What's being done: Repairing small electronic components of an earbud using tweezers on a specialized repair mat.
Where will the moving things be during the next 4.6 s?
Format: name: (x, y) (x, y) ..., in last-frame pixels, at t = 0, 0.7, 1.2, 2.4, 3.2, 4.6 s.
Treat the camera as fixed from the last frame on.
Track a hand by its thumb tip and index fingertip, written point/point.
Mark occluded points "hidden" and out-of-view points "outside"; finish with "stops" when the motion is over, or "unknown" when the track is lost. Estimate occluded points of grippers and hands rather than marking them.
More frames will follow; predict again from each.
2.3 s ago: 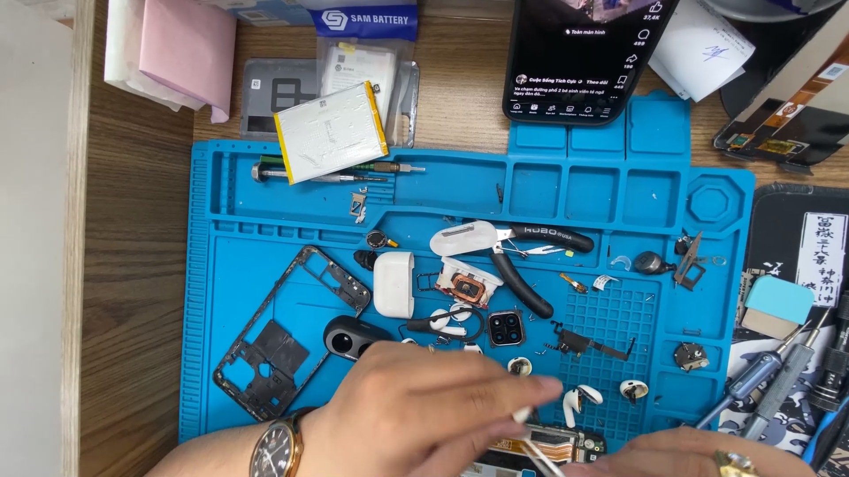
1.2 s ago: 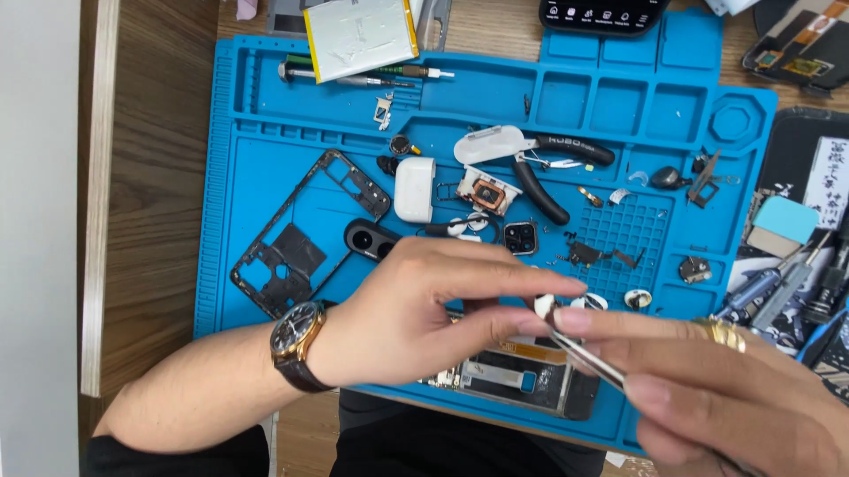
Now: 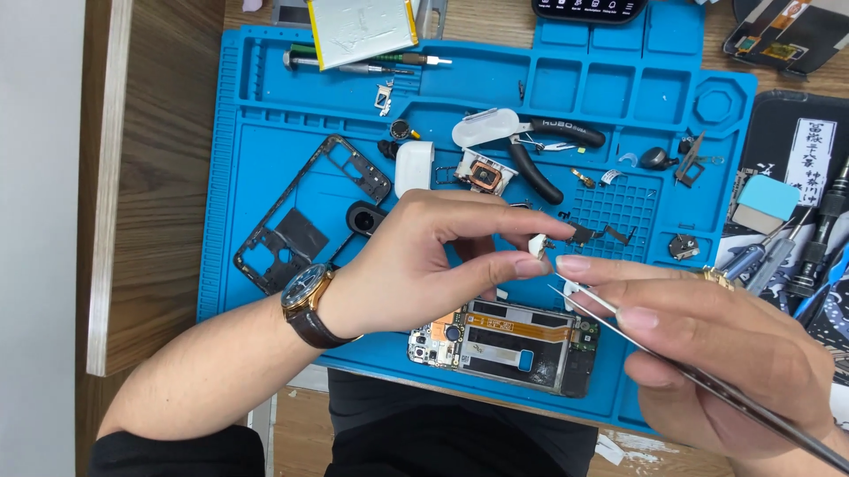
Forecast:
metal tweezers: (690, 371) (676, 363) (670, 376) (677, 363) (674, 368) (678, 373)
left hand: (539, 267)/(569, 229) (535, 266)/(564, 227) (530, 267)/(562, 230) (530, 281)/(563, 240) (531, 283)/(563, 243) (524, 275)/(562, 241)
right hand: (632, 361)/(614, 303) (620, 360)/(598, 300) (617, 378)/(590, 310) (617, 360)/(602, 297) (614, 357)/(602, 303) (614, 358)/(606, 308)

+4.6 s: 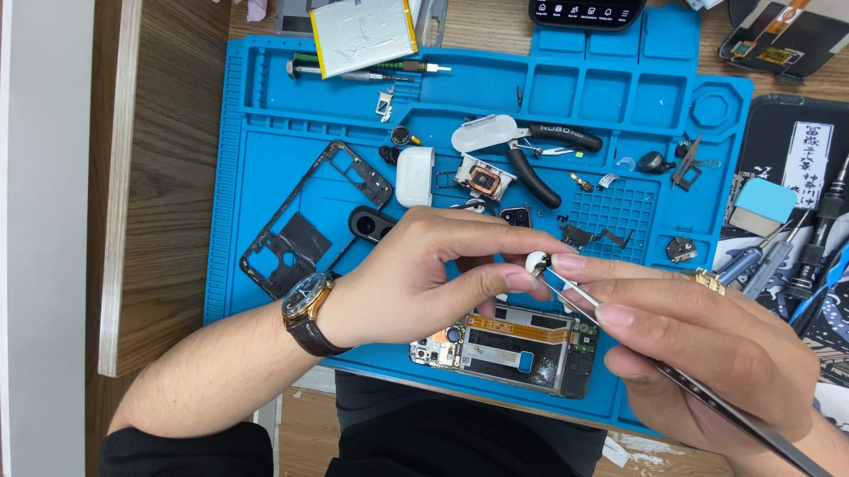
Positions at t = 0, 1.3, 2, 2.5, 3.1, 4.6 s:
metal tweezers: (674, 374) (664, 375) (646, 377) (624, 375) (614, 369) (564, 313)
left hand: (524, 278)/(561, 245) (529, 289)/(564, 248) (522, 281)/(565, 253) (516, 287)/(563, 256) (519, 288)/(565, 259) (520, 295)/(570, 266)
right hand: (612, 359)/(603, 310) (613, 379)/(592, 314) (614, 385)/(585, 321) (603, 392)/(567, 324) (592, 395)/(561, 319) (559, 377)/(550, 343)

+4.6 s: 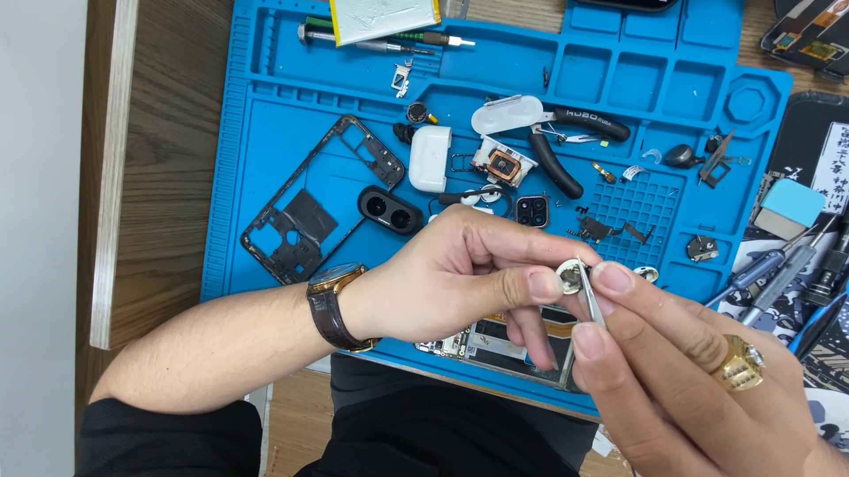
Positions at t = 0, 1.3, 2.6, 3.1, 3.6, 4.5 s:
metal tweezers: (594, 311) (576, 304) (585, 298) (568, 292) (583, 294) (763, 299)
white earbud head shell: (570, 276) (565, 261) (567, 261) (560, 251) (565, 251) (555, 228)
left hand: (551, 290)/(603, 261) (546, 276)/(592, 243) (551, 272)/(597, 247) (541, 260)/(588, 240) (546, 261)/(597, 238) (551, 256)/(595, 222)
right hand: (583, 376)/(581, 342) (557, 323)/(557, 320) (586, 392)/(582, 323) (557, 325)/(555, 313) (572, 354)/(580, 312) (701, 297)/(709, 259)

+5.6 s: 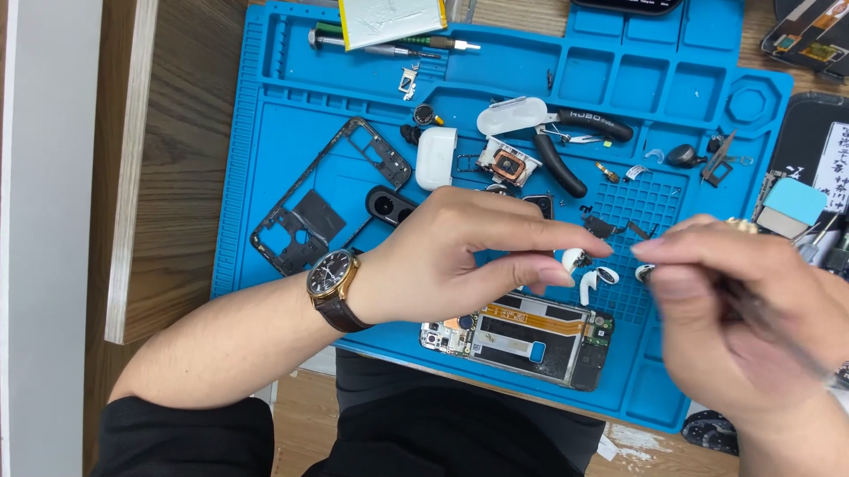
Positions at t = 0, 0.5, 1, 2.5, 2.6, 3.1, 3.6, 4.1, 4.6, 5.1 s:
metal tweezers: (769, 325) (703, 367) hidden (485, 311) (480, 322) (584, 320) (738, 319) (733, 345) (726, 340) (699, 312)
white earbud head shell: (574, 260) (579, 275) (529, 177) (566, 214) (570, 213) (560, 200) (576, 268) (570, 273) (559, 257) (564, 221)
white earbud stem piece: (506, 277) (506, 277) (506, 277) hidden hidden (536, 288) (616, 271) (613, 277) (601, 257) (596, 232)
left hand: (563, 279)/(602, 245) (567, 284)/(601, 253) (522, 196)/(550, 157) (557, 232)/(576, 196) (560, 234)/(577, 197) (555, 224)/(570, 184) (576, 292)/(586, 256) (574, 289)/(580, 262) (565, 290)/(579, 239) (563, 244)/(591, 210)
right hand: (657, 277)/(651, 240) (592, 283)/(594, 262) (740, 241)/(698, 192) (531, 274)/(526, 285) (527, 278)/(521, 281) (567, 281)/(553, 275) (629, 272)/(637, 257) (626, 279)/(637, 269) (602, 271)/(614, 244) (585, 249)/(597, 221)

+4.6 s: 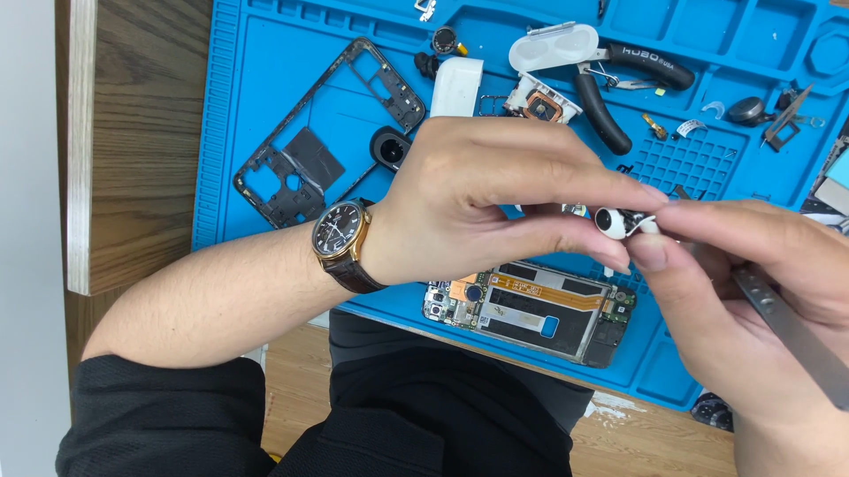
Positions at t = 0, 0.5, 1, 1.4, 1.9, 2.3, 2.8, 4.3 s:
metal tweezers: (788, 329) (760, 295) (796, 288) (785, 301) (755, 324) (749, 317) (672, 308) outside
white earbud head shell: (612, 223) (620, 179) (615, 212) (624, 231) (638, 216) (640, 213) (617, 124) hidden
white earbud stem piece: (645, 225) (650, 197) (642, 218) (661, 238) (671, 240) (693, 244) (630, 241) hidden
left hand: (611, 263)/(646, 201) (616, 207)/(656, 166) (614, 241)/(652, 196) (613, 256)/(643, 210) (616, 223)/(671, 197) (620, 240)/(671, 193) (603, 162)/(640, 105) (594, 284)/(638, 268)
right hand: (641, 241)/(660, 211) (626, 215)/(644, 182) (635, 221)/(644, 198) (637, 232)/(649, 210) (629, 241)/(664, 215) (648, 240)/(668, 217) (619, 231)/(627, 227) outside

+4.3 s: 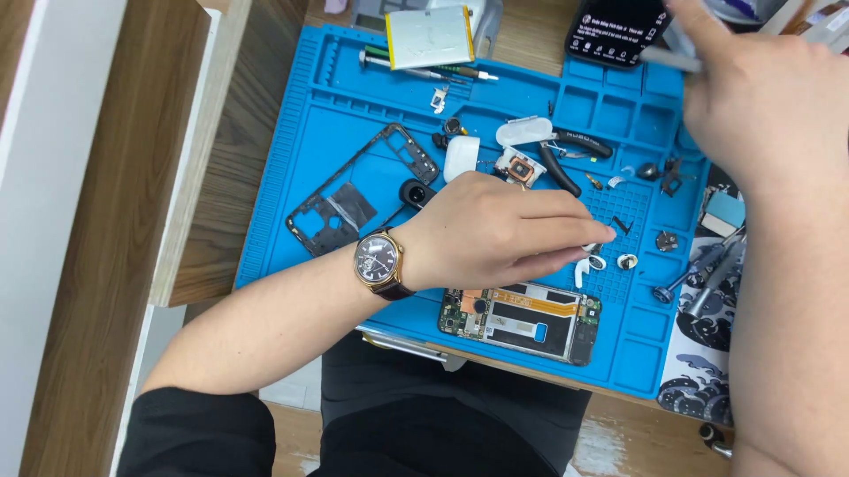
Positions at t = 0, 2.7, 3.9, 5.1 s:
metal tweezers: (671, 60) (628, 101) (761, 235) (732, 293)
left hand: (581, 250)/(605, 231) (586, 218)/(637, 229) (604, 204)/(639, 187) (617, 207)/(642, 171)
right hand: (715, 59)/(690, 0) (674, 95)/(667, 91) (810, 265)/(740, 213) (763, 324)/(709, 296)

